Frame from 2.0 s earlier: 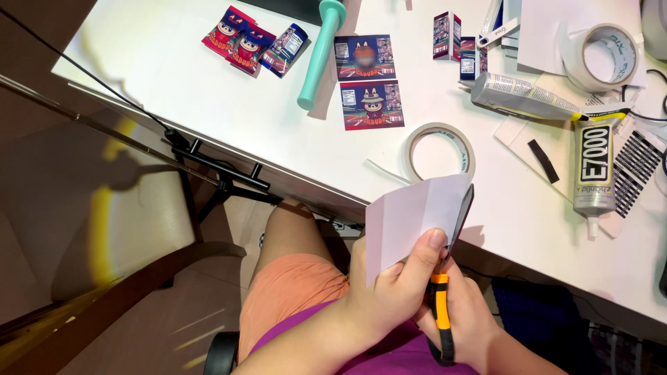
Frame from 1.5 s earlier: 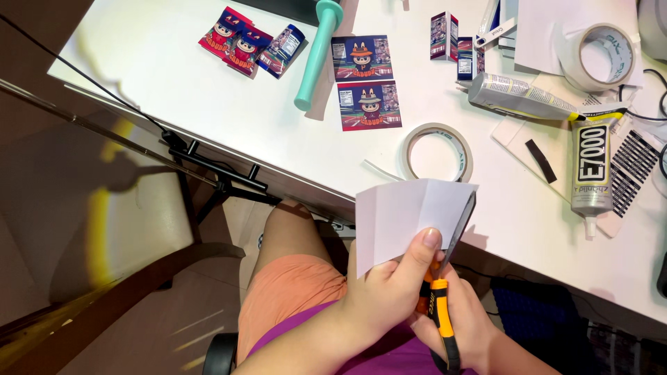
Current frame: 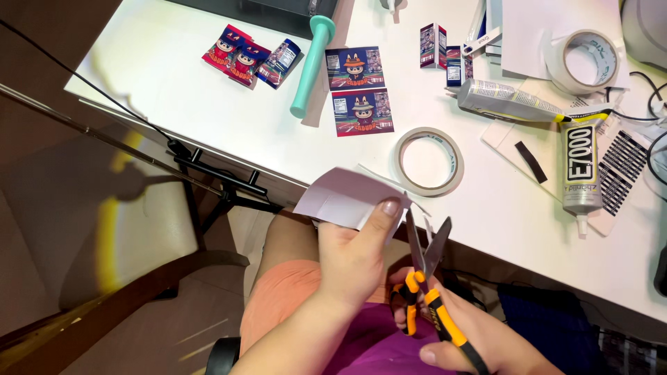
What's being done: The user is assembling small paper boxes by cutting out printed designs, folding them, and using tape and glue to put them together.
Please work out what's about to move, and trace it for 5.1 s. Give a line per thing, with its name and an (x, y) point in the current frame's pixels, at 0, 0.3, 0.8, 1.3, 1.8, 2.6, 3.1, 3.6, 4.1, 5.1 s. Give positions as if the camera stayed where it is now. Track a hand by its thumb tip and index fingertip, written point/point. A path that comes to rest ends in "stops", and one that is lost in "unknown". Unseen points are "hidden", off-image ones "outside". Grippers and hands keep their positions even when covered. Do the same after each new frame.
white creased paper cutout: (349, 200) (309, 174) (381, 209) (421, 245) (429, 249) (403, 246) (350, 230) (371, 221) (417, 202) (408, 182)
orange and black scissors: (425, 279) (451, 274) (427, 278) (457, 265) (463, 268) (494, 224) (423, 181) (533, 185) (566, 176) (558, 178)
thin double-sided tape roll: (428, 161) (428, 161) (428, 161) (428, 161) (428, 161) (428, 161) (457, 150) (532, 171) (527, 174) (527, 174)
left hand: (391, 202)/(391, 186) (345, 181)/(345, 180) (398, 218)/(398, 207) (437, 256)/(446, 239) (443, 259)/(448, 250) (418, 261)/(420, 243) (370, 242)/(363, 227) (386, 235)/(379, 215) (406, 223)/(406, 240) (416, 224)/(419, 207)
right hand: (418, 348)/(393, 279) (455, 346)/(414, 283) (417, 331)/(405, 280) (422, 298)/(432, 253) (427, 297)/(439, 257) (457, 251)/(480, 210) (473, 207)/(450, 166) (515, 222)/(533, 184) (539, 215)/(566, 192) (423, 186)/(428, 158)

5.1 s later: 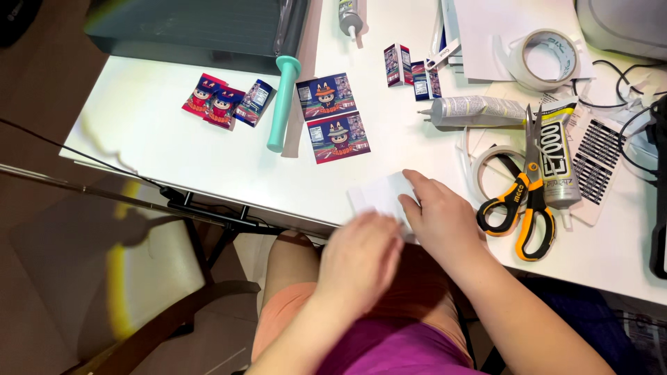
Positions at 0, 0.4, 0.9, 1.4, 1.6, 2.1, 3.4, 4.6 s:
white creased paper cutout: (384, 202) (379, 183) (383, 187) (392, 193) stops
silver E7000 glue tube: (482, 111) (482, 111) (482, 111) (482, 111) (482, 111) (482, 110) (449, 154) (465, 174)
left hand: (398, 241)/(399, 224) (389, 216)/(388, 186) (390, 219)/(392, 186) (388, 216)/(378, 181) (391, 219)/(379, 183) (399, 219)/(398, 198) (425, 214)/(413, 178) (375, 214)/(371, 211)
right hand: (405, 200)/(407, 172) (401, 194)/(396, 172) (404, 232)/(413, 192) (560, 187)/(562, 179) (647, 167)/(648, 162) (476, 126)/(464, 92) (425, 181)/(432, 156) (432, 197)/(450, 163)

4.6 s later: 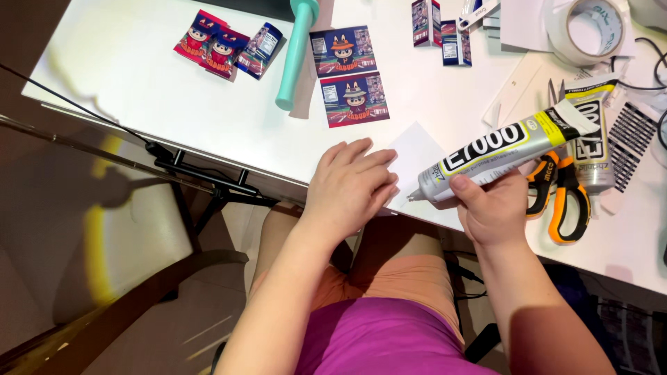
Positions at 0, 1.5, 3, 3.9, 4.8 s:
silver E7000 glue tube: (498, 149) (493, 157) (489, 162) (497, 159) (501, 159)
left hand: (392, 187)/(387, 184) (393, 188)/(400, 170) stops
right hand: (457, 172)/(481, 137) (447, 180)/(468, 149) (438, 177)/(452, 154) (446, 174)/(462, 152) (452, 175)/(471, 152)

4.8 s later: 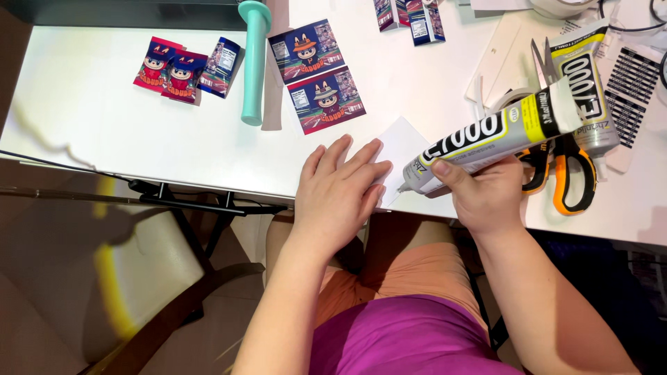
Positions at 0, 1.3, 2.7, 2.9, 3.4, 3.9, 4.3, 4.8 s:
white creased paper cutout: (396, 157) (383, 171) stops
silver E7000 glue tube: (489, 138) (482, 138) (462, 144) (467, 143) stops
left hand: (380, 186)/(385, 166) (372, 202)/(374, 181) (371, 199)/(380, 161) (371, 200)/(380, 161) (371, 199)/(380, 161) (371, 201)/(384, 172) stops
right hand: (441, 162)/(456, 134) (438, 165)/(451, 139) (420, 175)/(429, 150) (422, 172)/(432, 147) (427, 167)/(436, 145) (420, 183)/(433, 154) (424, 173)/(437, 145) (426, 170)/(436, 143)

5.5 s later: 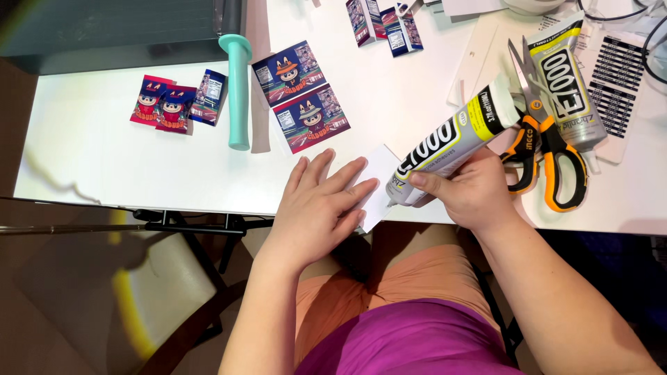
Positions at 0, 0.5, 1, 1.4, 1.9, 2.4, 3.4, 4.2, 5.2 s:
silver E7000 glue tube: (450, 145) (450, 142) (450, 141) (449, 140) (445, 141) (449, 138) (457, 136) (461, 130) (467, 127)
left hand: (360, 213)/(372, 183) (358, 214)/(370, 182) (354, 213)/(368, 179) (356, 194)/(371, 173) stops
right hand: (413, 177)/(420, 153) (416, 173)/(421, 152) (416, 170)/(422, 148) (415, 170)/(422, 149) (412, 172)/(420, 149) (415, 168)/(421, 147) (419, 170)/(430, 145) (424, 159)/(433, 138) (432, 152)/(441, 133)

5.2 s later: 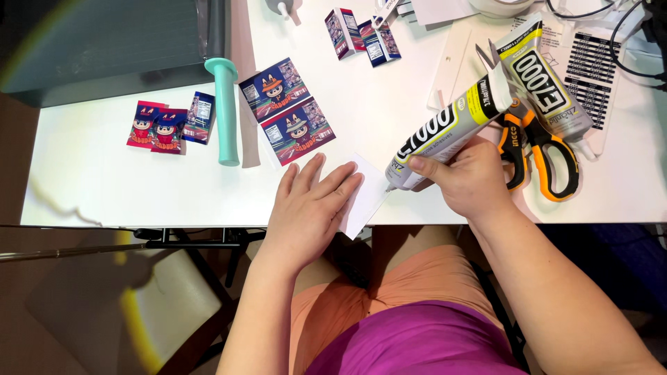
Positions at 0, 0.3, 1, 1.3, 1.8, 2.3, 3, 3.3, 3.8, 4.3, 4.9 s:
silver E7000 glue tube: (446, 130) (449, 129) (456, 124) (458, 123) (459, 124) (460, 123) (433, 140) (417, 155) (414, 160) (412, 162) (422, 145)
right hand: (414, 156)/(422, 137) (413, 156)/(421, 139) (420, 149)/(429, 132) (422, 147)/(429, 131) (424, 146)/(433, 132) (424, 145)/(432, 129) (401, 173)/(410, 148) (383, 188)/(389, 165) (381, 196)/(385, 175) (381, 198)/(385, 178) (388, 173)/(395, 153)

